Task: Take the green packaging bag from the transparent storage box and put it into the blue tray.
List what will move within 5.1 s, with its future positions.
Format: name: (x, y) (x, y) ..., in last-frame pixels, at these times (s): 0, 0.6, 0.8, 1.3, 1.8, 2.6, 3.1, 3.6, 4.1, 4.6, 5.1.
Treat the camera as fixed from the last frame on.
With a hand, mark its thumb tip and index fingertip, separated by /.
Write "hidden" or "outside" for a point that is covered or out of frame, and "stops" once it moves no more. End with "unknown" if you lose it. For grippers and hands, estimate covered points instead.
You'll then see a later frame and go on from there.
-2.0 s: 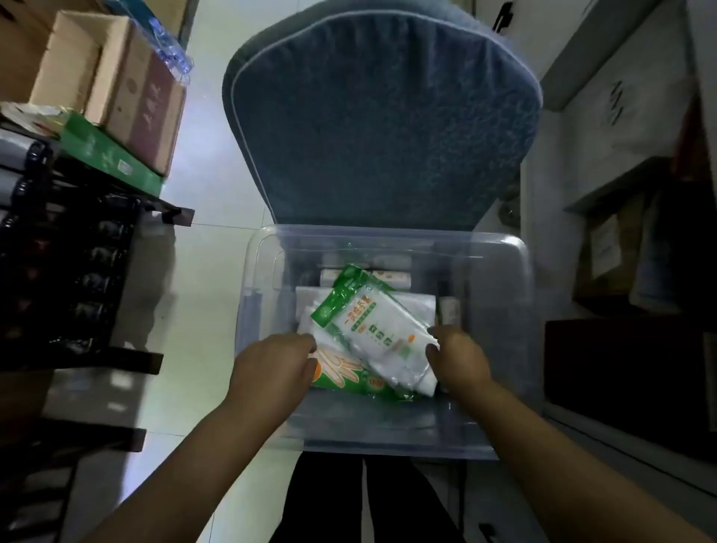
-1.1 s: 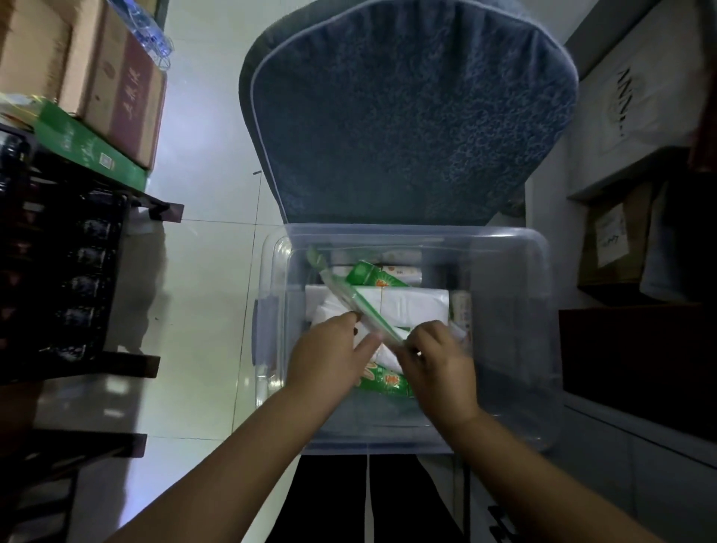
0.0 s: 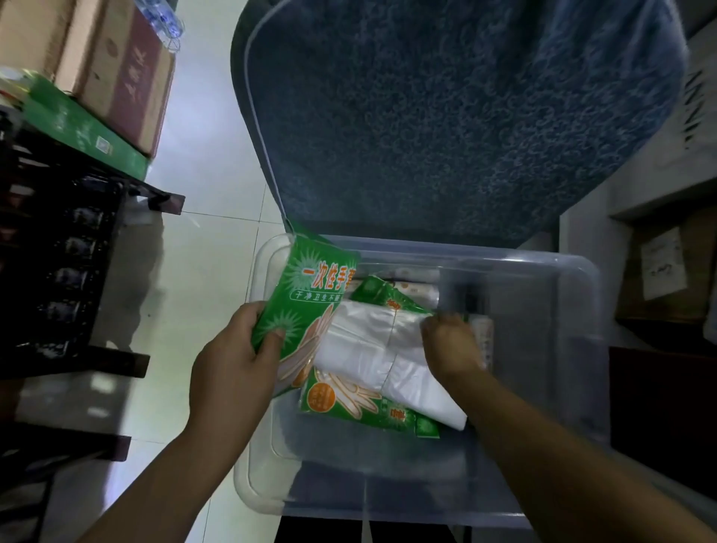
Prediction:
green disposable glove pack: (306, 311) (306, 316) (303, 313) (380, 242) hidden hidden hidden hidden hidden hidden hidden
green disposable glove pack: (383, 296) (383, 299) (400, 299) outside hidden hidden hidden hidden hidden hidden hidden
left hand: (274, 329)/(278, 311) (274, 327)/(279, 309) (269, 324)/(275, 312) (314, 274)/(331, 266) unknown
right hand: (438, 338)/(428, 330) (412, 316)/(416, 319) (438, 322)/(443, 322) outside unknown

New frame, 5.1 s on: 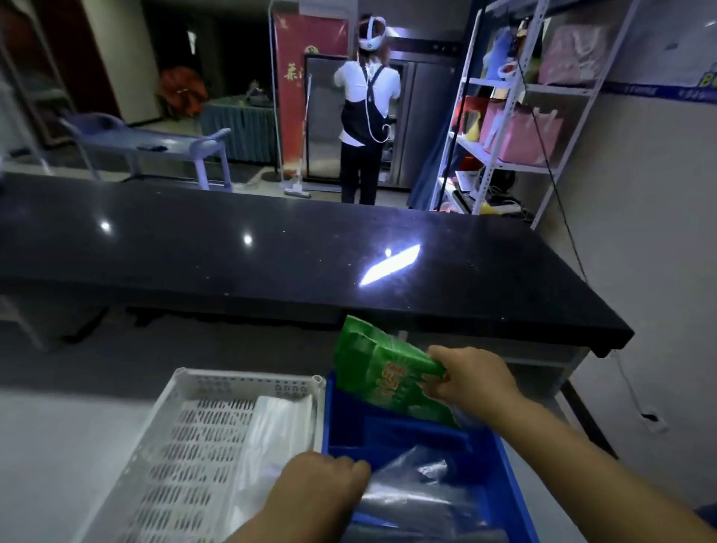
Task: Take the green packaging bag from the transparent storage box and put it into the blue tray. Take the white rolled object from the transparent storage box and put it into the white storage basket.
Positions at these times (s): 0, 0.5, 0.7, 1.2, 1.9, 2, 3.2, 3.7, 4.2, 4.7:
green disposable glove pack: (398, 378) (383, 412) (386, 409) (394, 406) (405, 394) (405, 394) (405, 394) (405, 394) (405, 394) hidden
loose clear plastic gloves: (398, 493) (377, 507) (390, 499) (412, 490) (414, 432) (419, 413) (412, 435) (418, 447) (418, 447) hidden
left hand: outside/(326, 509) outside/(298, 534) outside/(308, 529) outside/(341, 513) (388, 423)/(391, 414) (386, 408)/(384, 400) (371, 431)/(381, 431) (335, 417)/(343, 412) outside unknown
right hand: (421, 385)/(426, 365) (392, 400)/(384, 362) (390, 388)/(386, 354) (431, 376)/(429, 353) (430, 442)/(424, 432) (448, 414)/(443, 418) (435, 434)/(422, 431) (434, 422)/(430, 418) (249, 539)/(241, 529) outside

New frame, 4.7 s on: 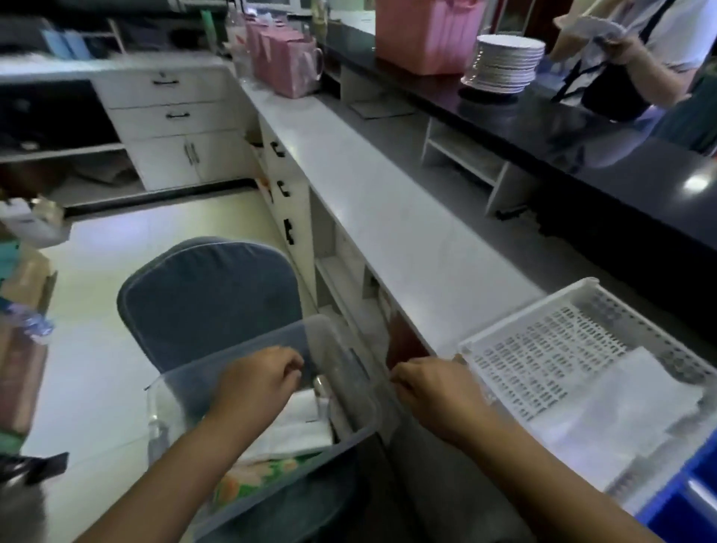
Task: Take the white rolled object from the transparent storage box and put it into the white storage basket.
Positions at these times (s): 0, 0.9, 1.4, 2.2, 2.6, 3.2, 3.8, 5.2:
banded bundle of white plastic bags: (282, 441) (282, 441) (265, 446) (265, 421) (228, 418) (150, 436) (160, 429) (548, 302)
banded bundle of white plastic bags: (297, 408) (297, 408) (297, 408) (297, 408) (297, 408) (263, 421) (275, 421) (695, 392)
left hand: (295, 368)/(302, 364) (166, 425)/(174, 425) (189, 436)/(193, 434) (199, 445)/(204, 438) (190, 388)/(194, 398) (141, 404)/(127, 406) (148, 401)/(132, 398) (588, 230)/(576, 240)
right hand: (395, 379)/(394, 378) (280, 424)/(276, 424) (281, 451)/(255, 428) (269, 419)/(265, 412) (228, 409)/(219, 403) (256, 403)/(247, 391) (261, 403)/(263, 401) outside

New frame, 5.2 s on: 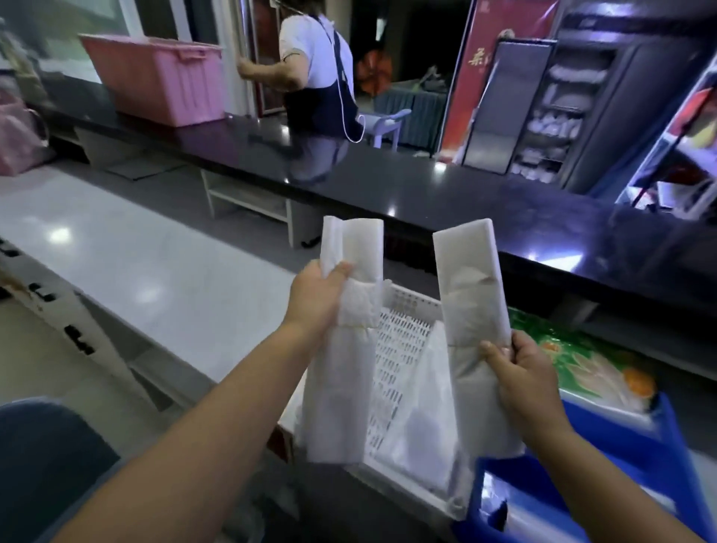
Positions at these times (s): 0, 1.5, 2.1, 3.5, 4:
banded bundle of white plastic bags: (344, 336) (372, 354) stops
banded bundle of white plastic bags: (476, 341) (396, 273) (377, 311) (420, 334) (449, 302)
loose stack of white plastic bags: (428, 414) (428, 414) (445, 401) (439, 403) (445, 401)
left hand: (346, 259)/(344, 269) (387, 287)/(386, 285) (374, 322)/(364, 326) (429, 367)/(430, 370) (436, 391)/(448, 391)
right hand: (481, 343)/(482, 347) (432, 317)/(421, 317) (437, 398)/(434, 396) (461, 391)/(441, 365) (486, 383)/(473, 367)

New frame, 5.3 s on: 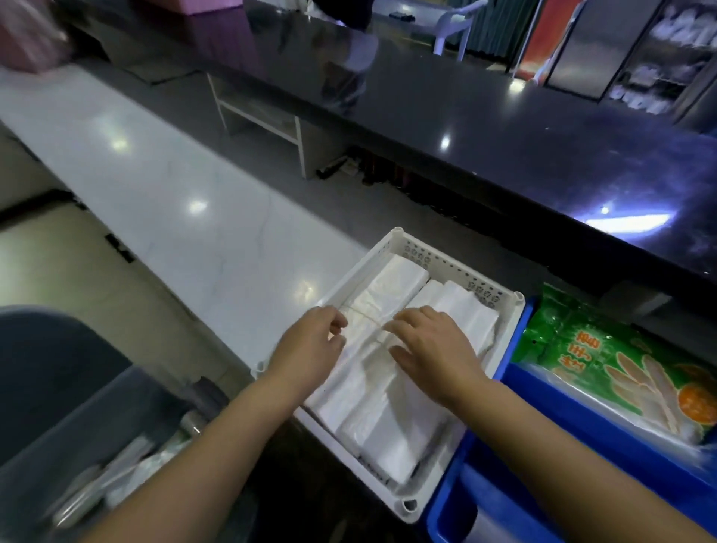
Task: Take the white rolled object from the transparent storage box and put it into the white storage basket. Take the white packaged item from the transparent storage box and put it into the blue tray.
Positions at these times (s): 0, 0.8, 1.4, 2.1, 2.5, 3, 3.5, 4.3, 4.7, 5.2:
small bundle of translucent bags: hidden (159, 468) (159, 468) (126, 480) outside outside outside outside outside outside
green disposable glove pack: hidden (130, 542) (130, 542) (130, 542) (130, 542) outside (169, 451) (206, 456) stops
left hand: (342, 333)/(347, 324) outside outside outside outside outside outside outside outside outside
right hand: (389, 342)/(381, 318) (24, 483)/(42, 476) (127, 488)/(135, 490) (118, 479)/(126, 475) (75, 515)/(72, 517) (96, 515)/(104, 503) (117, 495)/(108, 493) outside outside outside

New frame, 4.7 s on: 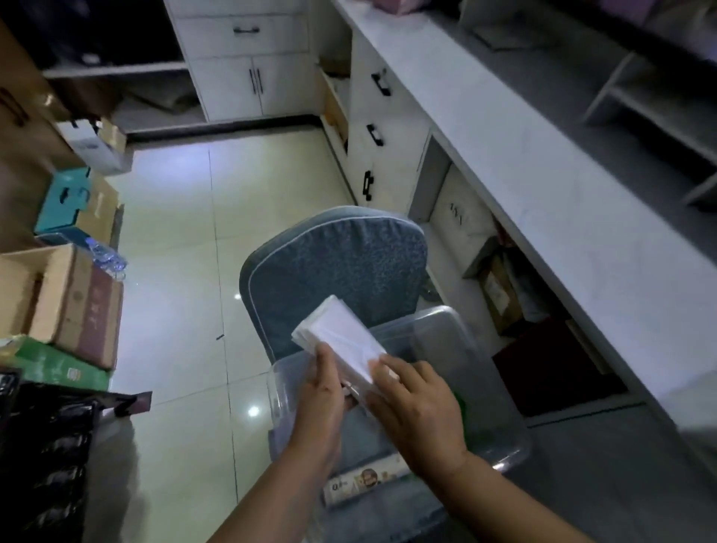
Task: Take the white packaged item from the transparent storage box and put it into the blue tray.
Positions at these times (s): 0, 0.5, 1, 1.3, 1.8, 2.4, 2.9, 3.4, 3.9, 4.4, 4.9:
small bundle of translucent bags: (308, 341) (537, 490) outside hidden hidden hidden hidden hidden hidden hidden hidden
small bundle of translucent bags: (353, 347) (577, 425) outside outside outside outside outside outside outside outside hidden
left hand: (329, 340)/(346, 342) (553, 367)/(544, 360) outside outside outside outside outside outside outside outside (447, 437)/(457, 430)
right hand: (370, 390)/(373, 364) (569, 443)/(578, 410) outside outside outside outside outside outside outside outside (684, 479)/(656, 463)

